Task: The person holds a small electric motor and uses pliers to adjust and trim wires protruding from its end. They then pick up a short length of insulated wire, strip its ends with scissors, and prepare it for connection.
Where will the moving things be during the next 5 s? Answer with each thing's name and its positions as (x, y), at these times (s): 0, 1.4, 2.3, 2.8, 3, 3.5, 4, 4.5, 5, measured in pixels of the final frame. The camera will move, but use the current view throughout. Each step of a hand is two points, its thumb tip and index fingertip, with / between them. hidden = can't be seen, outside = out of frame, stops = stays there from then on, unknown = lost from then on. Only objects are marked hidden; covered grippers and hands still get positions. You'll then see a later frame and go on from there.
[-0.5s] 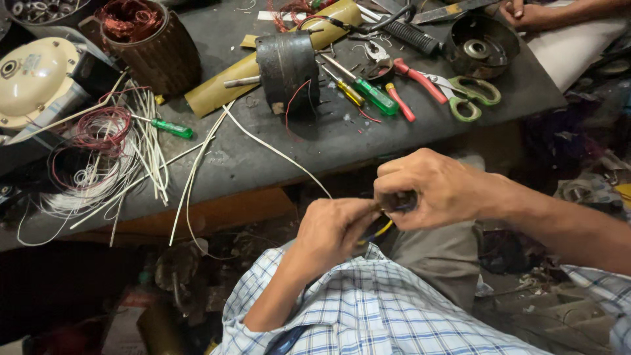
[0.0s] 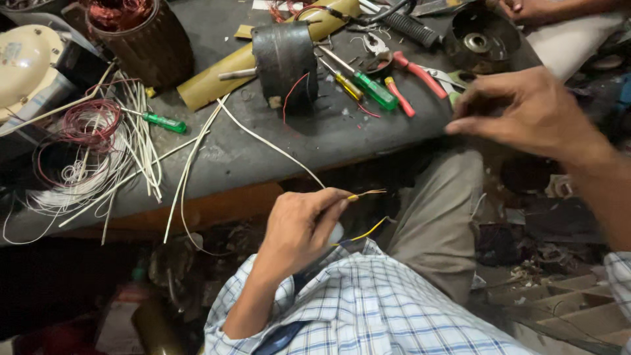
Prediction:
green-handled scissors: (450, 84) (457, 134) (433, 195) (400, 183) (398, 182) (400, 186) (439, 156) (411, 135) (408, 133)
white capacitor with yellow wire leads: (357, 237) (346, 179) (365, 181) (365, 186) (366, 181) (364, 188) (357, 201) (353, 206) (351, 205)
left hand: (345, 208)/(348, 202) (341, 157)/(338, 156) (362, 154)/(359, 156) (364, 157)/(362, 158) (364, 156)/(361, 158) (357, 161)/(358, 163) (349, 163)/(357, 171) (346, 166)/(357, 175) (342, 166)/(353, 176)
right hand: (447, 140)/(449, 121) (463, 158)/(476, 119) (441, 232)/(424, 198) (400, 228)/(394, 186) (400, 229)/(393, 187) (414, 219)/(398, 190) (414, 193)/(429, 155) (392, 166)/(406, 138) (388, 167)/(402, 132)

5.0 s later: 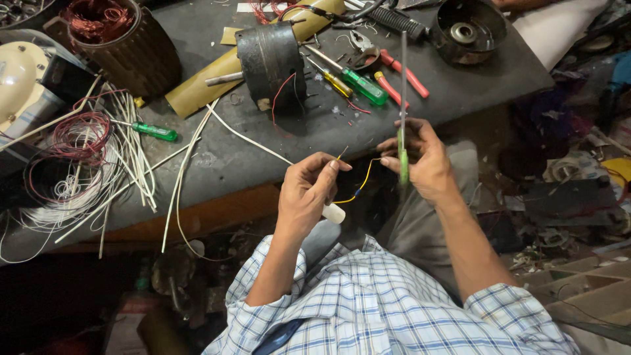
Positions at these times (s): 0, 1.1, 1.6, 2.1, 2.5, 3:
green-handled scissors: (402, 126) (419, 103) (418, 100) (410, 194) (386, 190) (384, 180)
white capacitor with yellow wire leads: (347, 201) (353, 185) (356, 183) (352, 152) (354, 155) (331, 191)
left hand: (336, 163)/(348, 172) (332, 153)/(346, 163) (362, 160)/(359, 140) (351, 152)/(339, 124) (352, 157)/(336, 123) (346, 157)/(312, 116)
right hand: (384, 162)/(397, 126) (398, 141)/(405, 106) (396, 145)/(403, 110) (401, 238)/(401, 195) (373, 233)/(386, 184) (386, 206)/(387, 169)

